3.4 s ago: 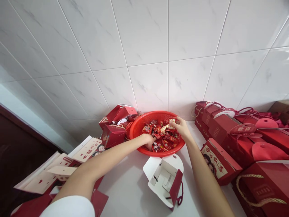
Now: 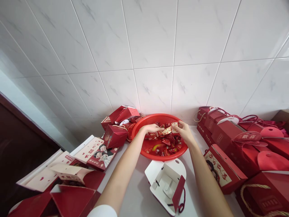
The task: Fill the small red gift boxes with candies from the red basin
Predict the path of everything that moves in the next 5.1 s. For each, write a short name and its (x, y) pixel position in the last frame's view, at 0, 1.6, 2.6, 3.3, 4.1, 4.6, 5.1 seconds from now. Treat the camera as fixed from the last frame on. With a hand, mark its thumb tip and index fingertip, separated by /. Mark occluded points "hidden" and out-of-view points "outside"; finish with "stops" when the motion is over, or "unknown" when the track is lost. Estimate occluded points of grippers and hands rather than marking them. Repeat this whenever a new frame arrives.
bunch of cream and red candy packets: (172, 128) (172, 127) (177, 126) (197, 128) (166, 191) stops
left hand: (165, 132)/(161, 134) (165, 136)/(159, 133) (166, 133)/(166, 134) (186, 134)/(194, 126) (154, 173)/(158, 168) (150, 165)/(154, 160) (155, 151)/(160, 145)
right hand: (171, 124)/(172, 124) (170, 124)/(173, 125) (174, 122)/(174, 122) (191, 123)/(188, 123) (161, 166)/(163, 167) (166, 177)/(164, 170) (175, 154)/(173, 149)

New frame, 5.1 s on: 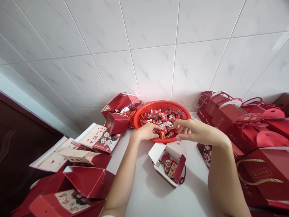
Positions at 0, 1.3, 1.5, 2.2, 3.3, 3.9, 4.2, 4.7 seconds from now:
small red gift box with cord handles: (169, 167) (169, 167) (169, 167) (169, 167) (177, 172) (176, 171) (175, 175) (175, 174)
small red wrapped candy: hidden (161, 124) (160, 124) (168, 131) (170, 173) hidden hidden hidden
left hand: (157, 135)/(161, 130) (162, 128)/(163, 121) (162, 128)/(164, 120) (165, 136)/(173, 130) (162, 167)/(165, 160) (172, 179)/(171, 169) (169, 171)/(169, 158) (170, 174)/(171, 164)
right hand: (177, 136)/(174, 132) (178, 141)/(175, 138) (179, 138)/(176, 134) (178, 140)/(174, 136) (187, 158)/(192, 157) (185, 160)/(181, 152) (179, 173)/(182, 166) (184, 176)/(188, 167)

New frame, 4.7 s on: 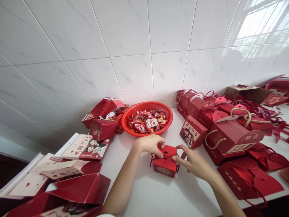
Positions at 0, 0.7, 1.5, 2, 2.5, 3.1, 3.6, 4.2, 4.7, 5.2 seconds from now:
small red gift box with cord handles: (165, 161) (170, 170) (261, 112) (281, 100) hidden hidden hidden hidden hidden hidden
red gift box with floral print and gold characters: (81, 189) (81, 189) (81, 189) (81, 189) (81, 189) (81, 189) (78, 193) (75, 191) (134, 146) (140, 150)
left hand: (161, 158)/(160, 151) (176, 153)/(176, 142) (175, 148)/(178, 129) (161, 137)/(167, 132) (167, 144)/(171, 140) (203, 213)/(216, 208) unknown
right hand: (171, 156)/(174, 151) (184, 151)/(182, 153) outside (284, 81)/(279, 80) (245, 110)/(250, 110) (157, 113)/(156, 114) (83, 206)/(82, 171) (82, 209)/(87, 181) (155, 146)/(145, 135) (144, 169)/(144, 152)

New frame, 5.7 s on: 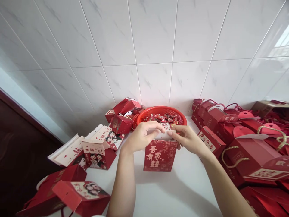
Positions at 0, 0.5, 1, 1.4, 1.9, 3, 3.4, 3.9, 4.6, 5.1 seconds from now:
red gift box with floral print and gold characters: (160, 153) (163, 159) stops
bunch of red candy packets: hidden hidden hidden (164, 128) (168, 124) (175, 117) (173, 117) (177, 114) (180, 114) (181, 114)
yellow wrapped candy: hidden hidden hidden hidden hidden (171, 125) (171, 125) (166, 128) (159, 112) (159, 112)
left hand: (160, 130)/(165, 134) (159, 145)/(163, 148) (166, 135)/(170, 134) (159, 134)/(159, 136) (165, 138)/(163, 134) (160, 118)/(160, 115) (163, 118)/(160, 114) (162, 128)/(163, 119) (163, 135)/(167, 138) (160, 132)/(168, 127)
right hand: (167, 131)/(171, 138) (168, 145)/(178, 150) (168, 128)/(169, 129) (166, 137)/(166, 133) (164, 118)/(169, 123) (175, 108)/(174, 115) (170, 111)/(167, 115) (176, 109)/(173, 113) (180, 107)/(178, 111) (180, 108)/(177, 112)

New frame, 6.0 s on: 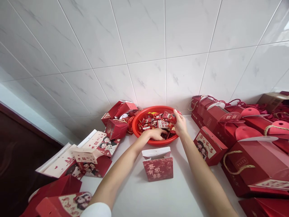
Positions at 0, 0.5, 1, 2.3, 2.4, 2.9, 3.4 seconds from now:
bunch of red candy packets: (176, 116) (176, 117) (175, 118) (172, 117) (172, 117) (166, 126) hidden
left hand: (163, 141)/(168, 139) (171, 136)/(168, 139) (165, 130)/(163, 134) (153, 128)/(156, 119) (153, 130)/(155, 123) (150, 154)/(154, 150) (150, 162)/(154, 147)
right hand: (174, 109)/(171, 113) (173, 109)/(171, 113) (174, 109)/(172, 113) (165, 116)/(165, 119) (165, 116)/(166, 119) (159, 128)/(162, 127) unknown

